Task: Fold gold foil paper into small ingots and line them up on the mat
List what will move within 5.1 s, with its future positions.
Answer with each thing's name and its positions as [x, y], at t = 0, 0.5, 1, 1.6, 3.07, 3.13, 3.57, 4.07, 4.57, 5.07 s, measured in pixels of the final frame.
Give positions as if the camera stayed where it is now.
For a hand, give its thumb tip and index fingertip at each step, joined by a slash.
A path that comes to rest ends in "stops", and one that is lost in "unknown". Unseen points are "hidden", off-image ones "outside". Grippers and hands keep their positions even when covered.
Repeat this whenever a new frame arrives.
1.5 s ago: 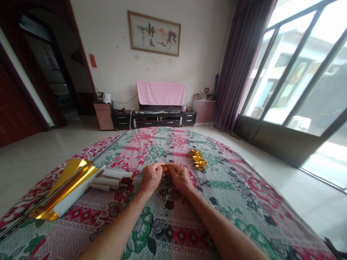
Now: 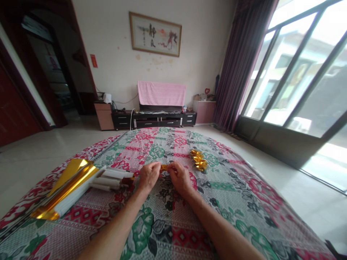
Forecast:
folded gold foil ingot: [164, 168] [164, 167] [167, 168] [205, 170] [205, 169] stops
left hand: [159, 164]/[163, 164] [159, 168]/[164, 162] [162, 169]/[166, 167] [198, 171]/[201, 170] [198, 169]/[202, 166] [197, 169]/[202, 166] [196, 169]/[201, 165] [192, 169]/[198, 164] [171, 176]/[177, 175] [153, 183]/[160, 179]
right hand: [171, 169]/[168, 169] [172, 168]/[169, 168] [174, 170]/[170, 165] [215, 172]/[213, 165] [213, 173]/[211, 167] [213, 173]/[211, 167] [214, 173]/[212, 167] [217, 172]/[214, 166] [187, 179]/[180, 178] [173, 180]/[166, 178]

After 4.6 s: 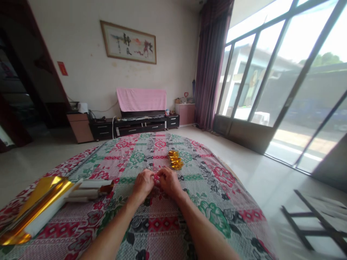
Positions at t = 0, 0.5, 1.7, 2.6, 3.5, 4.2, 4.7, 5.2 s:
white-backed gold foil sheet: hidden hidden [121, 186] [145, 183] [145, 188] [145, 183] stops
left hand: [150, 176]/[155, 175] [132, 185]/[139, 181] [102, 181]/[107, 172] [139, 184]/[139, 171] [139, 188]/[144, 183] [141, 183]/[144, 181] [139, 181]/[140, 177] [141, 180]/[141, 173]
right hand: [163, 176]/[157, 176] [151, 179]/[144, 179] [132, 181]/[125, 180] [151, 176]/[147, 178] [145, 187]/[143, 183] [146, 181]/[148, 170] [147, 181]/[153, 167] [147, 181]/[149, 168]

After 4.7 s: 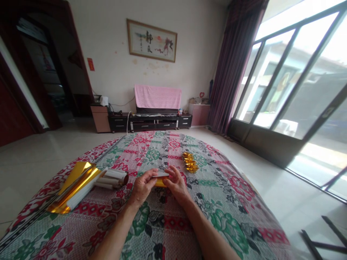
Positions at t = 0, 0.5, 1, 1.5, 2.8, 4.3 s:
right hand: [165, 180]/[169, 167] [165, 180]/[166, 168] [164, 177]/[162, 178] stops

